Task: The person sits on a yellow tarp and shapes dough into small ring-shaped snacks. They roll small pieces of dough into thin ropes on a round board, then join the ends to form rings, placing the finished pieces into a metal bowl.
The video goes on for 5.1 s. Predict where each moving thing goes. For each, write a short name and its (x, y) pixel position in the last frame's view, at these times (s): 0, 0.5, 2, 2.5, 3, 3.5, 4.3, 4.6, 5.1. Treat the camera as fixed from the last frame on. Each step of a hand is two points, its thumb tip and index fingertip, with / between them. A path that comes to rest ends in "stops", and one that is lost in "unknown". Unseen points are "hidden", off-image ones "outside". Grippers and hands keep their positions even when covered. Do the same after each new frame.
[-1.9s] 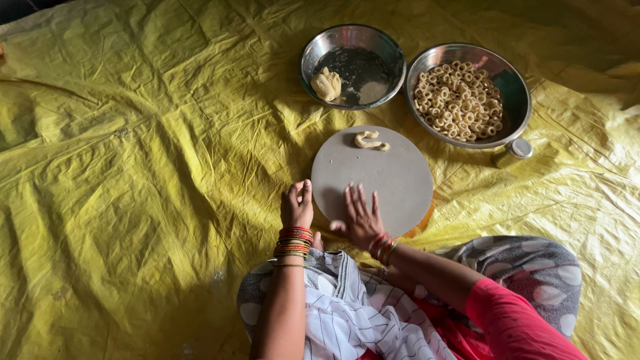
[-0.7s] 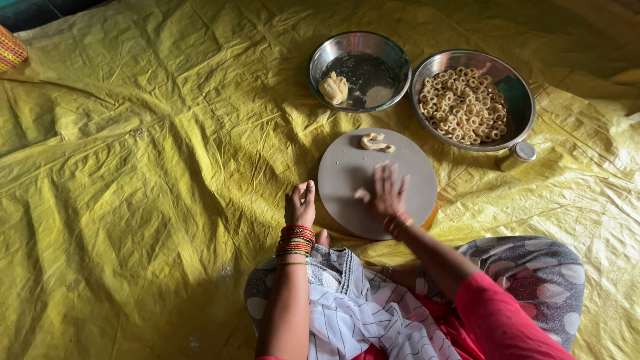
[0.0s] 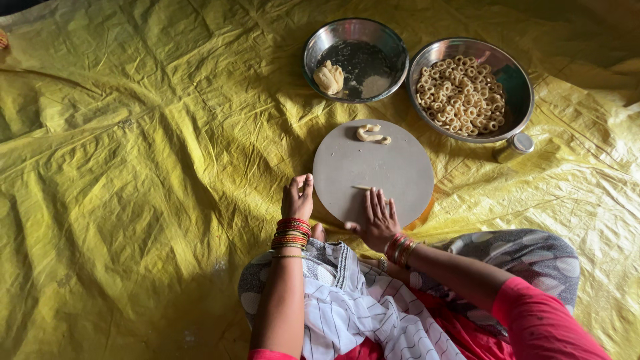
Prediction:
thin dough rope: (365, 189) (378, 181) (402, 211) (386, 204) (375, 204) (378, 207) (379, 210) (369, 206) (370, 206)
left hand: (310, 176)/(306, 177) (313, 178)/(307, 179) (390, 216)/(392, 199) (378, 214)/(380, 206) (373, 201)/(373, 195) (377, 203)/(381, 196) (376, 210)/(379, 202) (367, 206)/(370, 200) (374, 207)/(371, 198)
right hand: (348, 223)/(369, 191) (355, 217)/(376, 187) (409, 202)/(402, 201) (402, 202)/(397, 196) (381, 218)/(377, 212) (387, 212)/(379, 213) (388, 211)/(379, 214) (394, 198)/(388, 201) (387, 192)/(391, 184)

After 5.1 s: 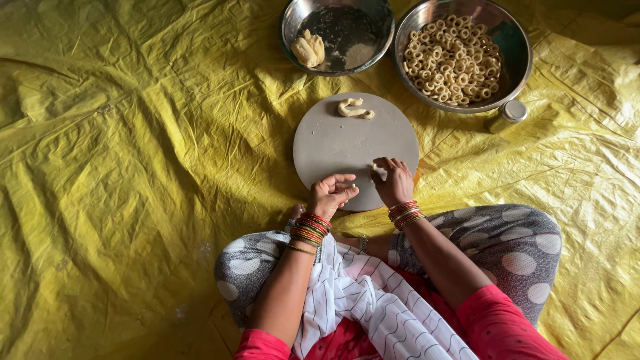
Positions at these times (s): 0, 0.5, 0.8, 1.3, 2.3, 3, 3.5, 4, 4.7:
short dough piece: (378, 170) (377, 163) (377, 163) (377, 163) (380, 169) (346, 170) stops
left hand: (356, 189)/(354, 179) (345, 179)/(347, 168) (347, 179)/(348, 171) (349, 182)/(345, 172) (341, 182)/(341, 177) (337, 182)/(329, 168) (320, 164)/(320, 156) (298, 156)/(304, 155) (298, 157)/(293, 152)
right hand: (374, 171)/(377, 161) (364, 179)/(355, 177) (360, 186)/(354, 182) (363, 184)/(358, 179) (371, 169)/(376, 164) (372, 171)/(370, 155) (339, 140)/(336, 143) (311, 175)/(301, 160) (365, 126)/(374, 103)

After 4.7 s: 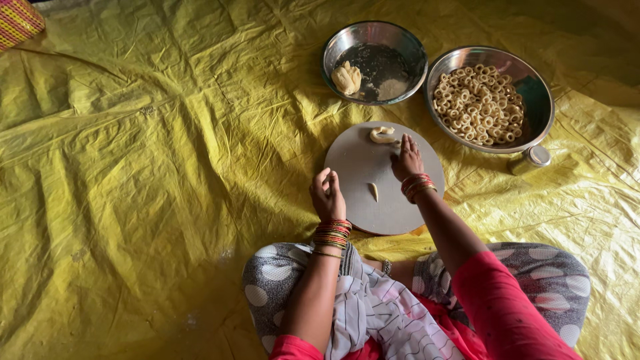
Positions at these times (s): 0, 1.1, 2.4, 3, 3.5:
right hand: (392, 154)/(403, 134) (380, 180)/(376, 172) (341, 213)/(342, 182) (336, 225)/(335, 193) (386, 215)/(383, 213)

